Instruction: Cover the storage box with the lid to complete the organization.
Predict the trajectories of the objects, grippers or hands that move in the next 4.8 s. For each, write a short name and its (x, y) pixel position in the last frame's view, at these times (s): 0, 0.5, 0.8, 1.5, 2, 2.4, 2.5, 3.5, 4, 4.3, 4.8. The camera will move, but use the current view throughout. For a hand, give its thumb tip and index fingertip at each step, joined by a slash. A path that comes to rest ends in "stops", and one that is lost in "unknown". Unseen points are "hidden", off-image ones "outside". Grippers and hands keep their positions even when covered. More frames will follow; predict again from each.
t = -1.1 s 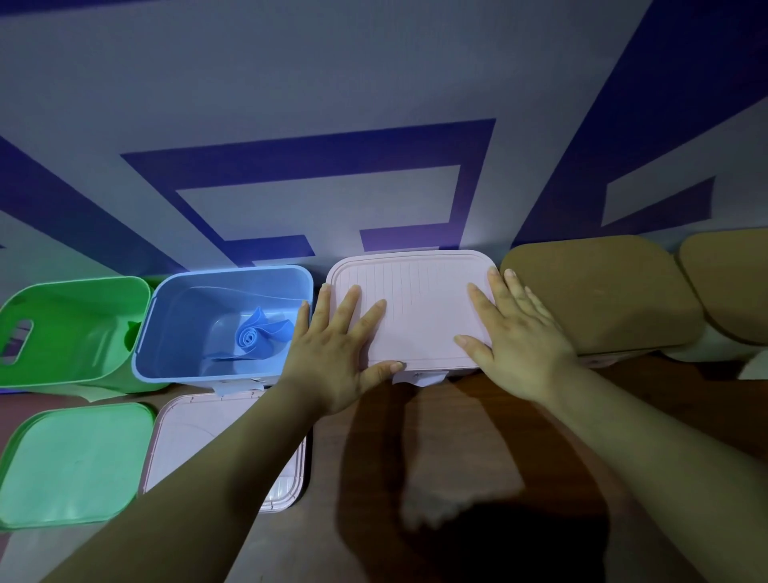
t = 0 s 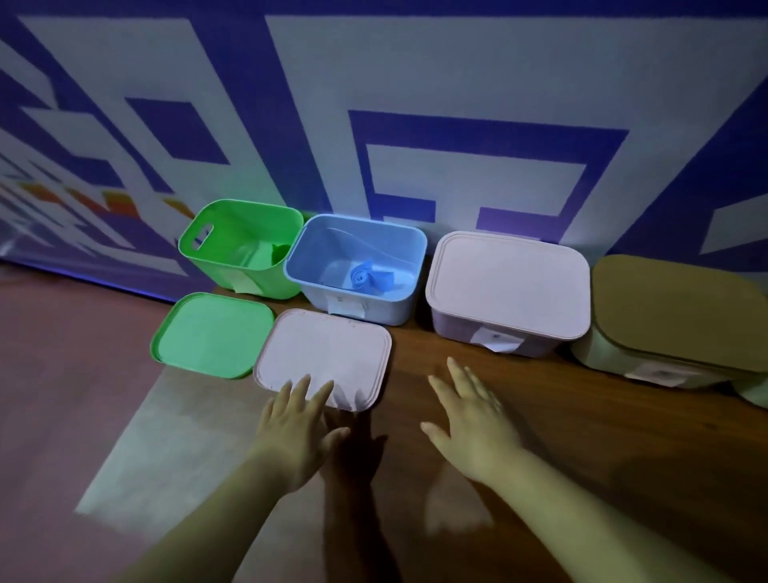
pale pink plastic lid: (324, 357) (330, 359) (347, 381) (342, 410) (335, 354) (321, 295) (327, 284) (361, 258) stops
left hand: (348, 428)/(329, 381) (305, 409)/(317, 364) (310, 429)/(328, 382) (300, 369)/(287, 318) (274, 411)/(296, 336) (279, 344)/(292, 284) (283, 329)/(298, 274) (331, 289)/(333, 244) (328, 286)/(332, 246) (323, 286)/(326, 244) (323, 279)/(327, 241)
right hand: (423, 419)/(432, 369) (353, 408)/(378, 372) (373, 445)/(390, 399) (405, 356)/(424, 333) (412, 309)/(422, 297) (313, 344)/(355, 262) (317, 345)/(352, 263) (366, 298)/(388, 241) (368, 297)/(387, 242) (364, 294)/(380, 245) (365, 293)/(380, 246)

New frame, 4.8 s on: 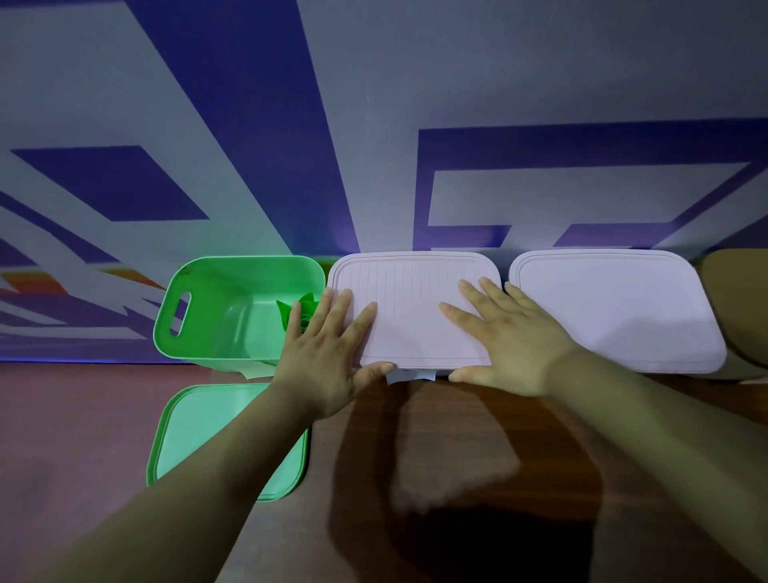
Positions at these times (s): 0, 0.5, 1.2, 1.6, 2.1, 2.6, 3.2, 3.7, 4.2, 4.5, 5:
green plastic lid: (223, 436) (223, 436) (223, 436) (252, 435) (327, 472) (400, 565) outside outside (183, 490) (177, 428) (239, 310)
left hand: (387, 360)/(369, 301) (395, 362)/(376, 301) (221, 484)/(194, 440) (240, 498)/(221, 443) (297, 556)/(285, 496) outside outside outside outside/(106, 499) (108, 539)/(114, 417) (194, 363)/(194, 290)
right hand: (451, 369)/(444, 296) (459, 373)/(454, 298) (316, 491)/(316, 428) (299, 501)/(298, 436) (384, 522)/(381, 470) outside outside (422, 510)/(425, 485) (179, 575)/(199, 443) (166, 576)/(170, 413) (237, 369)/(256, 287)

